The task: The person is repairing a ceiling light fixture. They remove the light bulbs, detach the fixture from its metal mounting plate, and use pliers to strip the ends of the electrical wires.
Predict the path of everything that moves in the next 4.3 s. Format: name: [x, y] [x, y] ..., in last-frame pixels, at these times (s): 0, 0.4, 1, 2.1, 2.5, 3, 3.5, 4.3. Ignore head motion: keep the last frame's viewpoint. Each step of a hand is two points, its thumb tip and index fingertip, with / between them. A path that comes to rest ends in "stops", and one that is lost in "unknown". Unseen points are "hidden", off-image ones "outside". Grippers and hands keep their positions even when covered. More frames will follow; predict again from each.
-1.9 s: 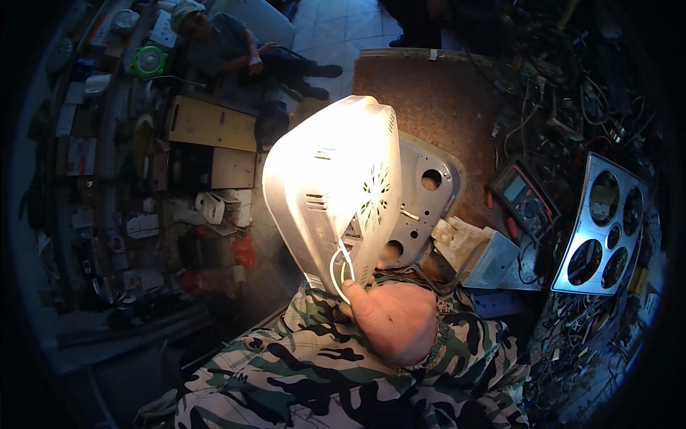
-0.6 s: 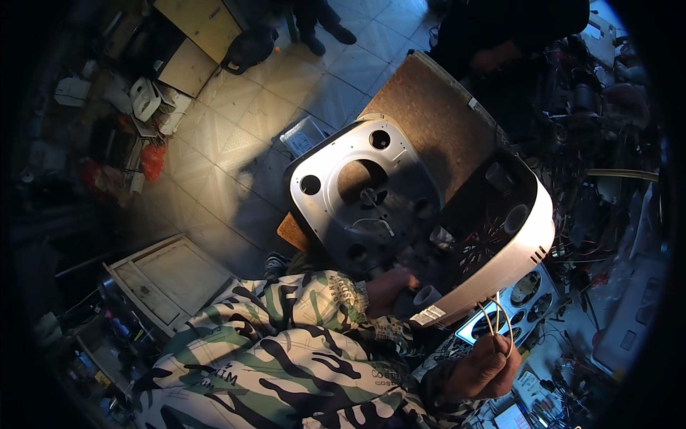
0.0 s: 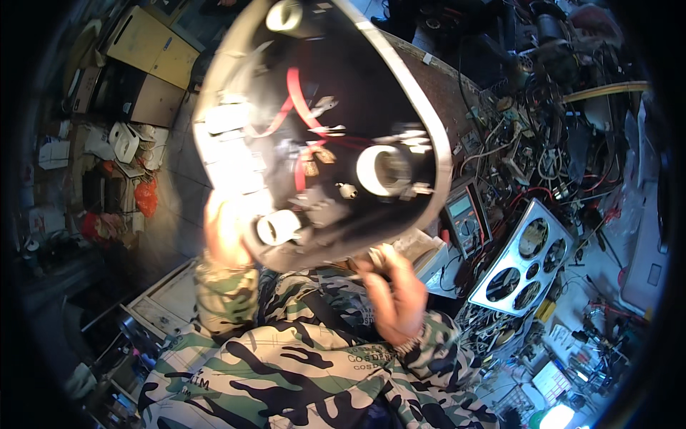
white plastic light fixture housing: [319, 134] [237, 174] [242, 162] [250, 154] [254, 154] [272, 141] [318, 157] [307, 154]
left hand: [238, 205]/[243, 181] [184, 225]/[188, 202] [187, 212]/[194, 194] [194, 198]/[200, 179] [193, 192]/[203, 175] [212, 187]/[219, 168] [245, 191]/[261, 172] [243, 195]/[268, 191]
right hand: [365, 280]/[378, 250] [360, 265]/[368, 254] [343, 208]/[343, 189] [349, 247]/[343, 224] [386, 228]/[393, 214] [347, 235]/[345, 218] [369, 234]/[374, 214] [359, 229]/[368, 191]

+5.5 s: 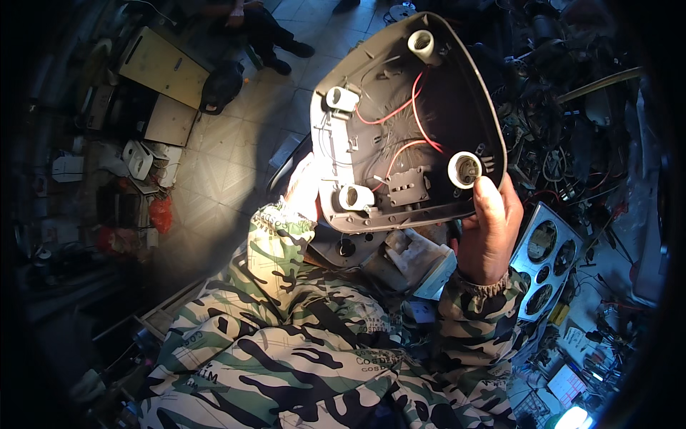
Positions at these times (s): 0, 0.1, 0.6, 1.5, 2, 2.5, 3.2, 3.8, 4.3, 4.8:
white plastic light fixture housing: [407, 131] [409, 134] [392, 121] [344, 195] [341, 196] [334, 202] [339, 196] [345, 194] [350, 194] [350, 192]
left hand: [324, 162]/[335, 156] [328, 164]/[339, 157] [342, 143]/[350, 149] [303, 129]/[322, 137] [268, 134]/[296, 144] [279, 174]/[287, 157] [285, 166]/[290, 145] [291, 163]/[292, 144] [300, 186]/[294, 160] [367, 254]/[372, 227]
right hand: [478, 180]/[473, 159] [477, 180]/[472, 161] [425, 209]/[462, 137] [386, 269]/[383, 250] [369, 282]/[365, 263] [338, 287]/[330, 268] [334, 275]/[330, 253] [348, 281]/[349, 266] [386, 260]/[397, 245] [367, 273]/[375, 261]

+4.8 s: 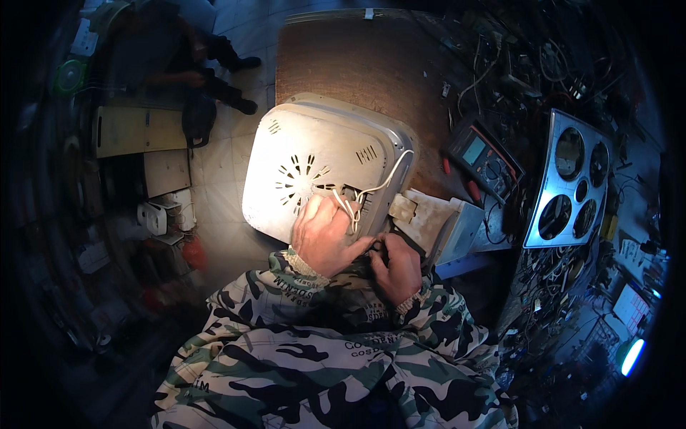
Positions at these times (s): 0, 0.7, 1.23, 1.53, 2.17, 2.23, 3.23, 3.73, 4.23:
white plastic light fixture housing: [318, 177] [310, 175] [308, 172] [305, 179] [298, 178] [293, 179] [315, 174] [312, 164] [344, 84]
short piece of white wire: hidden hidden hidden [370, 199] [361, 197] [359, 193] [387, 197] [392, 204] [397, 206]
left hand: [362, 235]/[355, 205] [354, 226]/[344, 214] [356, 211]/[340, 209] [333, 208]/[319, 213] [320, 201]/[309, 205] [314, 204]/[303, 207] [362, 210]/[349, 208] [348, 178]/[333, 166] [326, 105]/[305, 94]
right hand: [373, 253]/[378, 237] [358, 248]/[366, 234] [354, 248]/[363, 231] [357, 247]/[364, 232] [357, 201]/[364, 197] [361, 197]/[366, 194] [393, 212]/[391, 205] [402, 214]/[403, 203] [397, 215]/[400, 204]

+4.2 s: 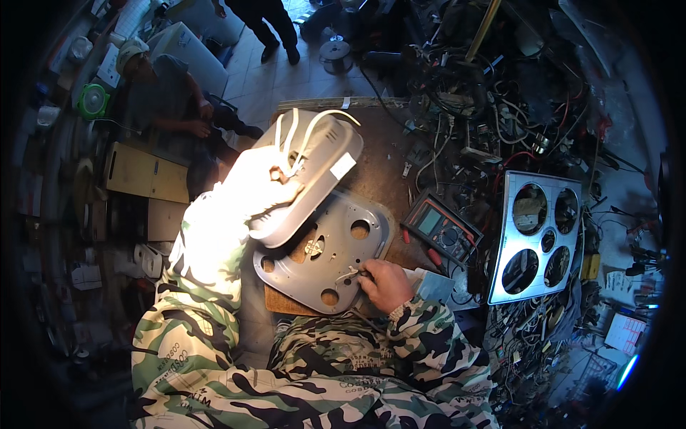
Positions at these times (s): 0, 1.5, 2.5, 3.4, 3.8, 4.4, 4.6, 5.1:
white plastic light fixture housing: [300, 174] [338, 176] stops
short piece of white wire: [349, 273] [349, 250] [360, 267] [338, 278] [322, 263] [327, 276] [329, 280] [333, 291]
left hand: [283, 194]/[267, 186] [308, 219]/[305, 206] [353, 278]/[348, 272] [345, 281]/[344, 274] [331, 278]/[329, 278] [321, 276]/[319, 270] [332, 280]/[333, 273] [344, 293]/[346, 283]
right hand: [352, 282]/[354, 272] [358, 258]/[361, 261] [370, 254]/[370, 257] [353, 286]/[354, 278] [460, 302]/[462, 298] [450, 293]/[453, 290] [431, 265]/[433, 260] [434, 263]/[442, 247]

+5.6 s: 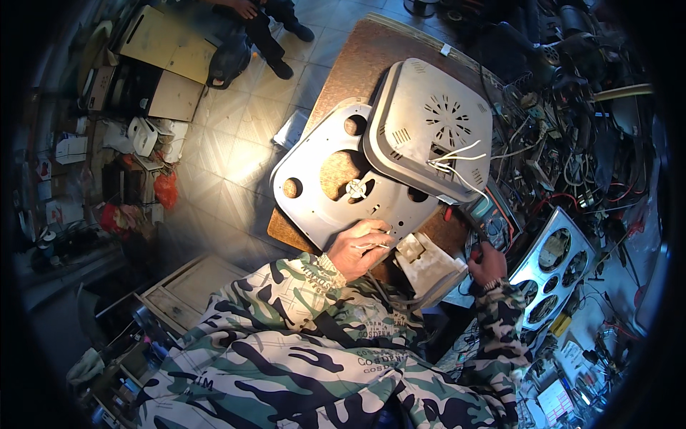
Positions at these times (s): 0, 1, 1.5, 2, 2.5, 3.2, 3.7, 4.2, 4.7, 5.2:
short piece of white wire: [371, 246] [387, 252] [384, 253] [377, 252] [371, 242] [372, 224] [399, 210] [399, 234] [404, 242] [405, 242]
red-handled screwdriver: [478, 247] [372, 205] [375, 204] [366, 200] [425, 234] [411, 237] [415, 232] [430, 236] [425, 251] [432, 248]
left hand: [383, 249]/[391, 239] [395, 252]/[402, 238] [396, 252]/[404, 237] [393, 251]/[403, 230] [390, 250]/[396, 237] [386, 238]/[392, 228] [388, 226]/[388, 221] [376, 234]/[376, 230] [388, 251]/[388, 240] [388, 235]/[389, 231]
right hand: [472, 261]/[480, 254] [388, 221]/[399, 212] [385, 220]/[397, 214] [373, 215]/[388, 211] [427, 241]/[441, 234] [393, 239]/[406, 230] [401, 230]/[406, 230] [414, 231]/[414, 236] [410, 242]/[411, 243] [415, 239]/[417, 242]

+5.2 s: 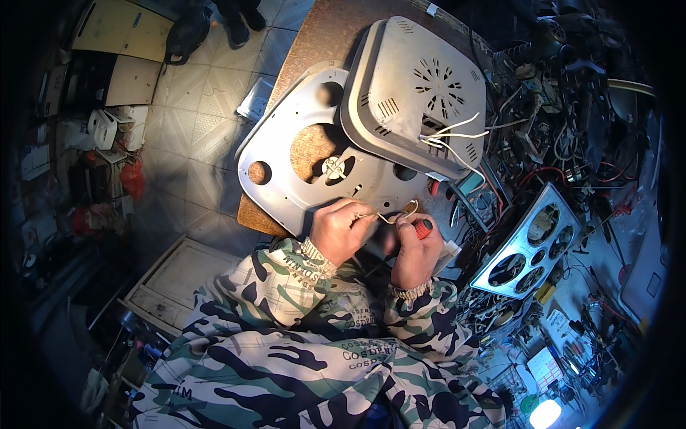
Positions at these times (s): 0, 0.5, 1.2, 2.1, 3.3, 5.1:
short piece of white wire: [390, 221] [392, 218] [375, 183] [345, 174] [348, 175] [347, 163]
red-handled screwdriver: [421, 228] [423, 223] [523, 292] hidden [442, 232] [442, 232]
red and black multimeter: [480, 197] [480, 197] [480, 197] [480, 197] [497, 163] [494, 175]
left hand: [370, 214]/[371, 210] [371, 206]/[371, 202] [361, 207]/[361, 201] [348, 192]/[346, 187] [355, 195]/[352, 190] [351, 176]/[348, 167]
right hand: [401, 217]/[403, 221] [402, 213]/[403, 218] [549, 300]/[530, 285] [442, 231]/[448, 222] [481, 182]/[521, 164] [476, 305]/[496, 315]

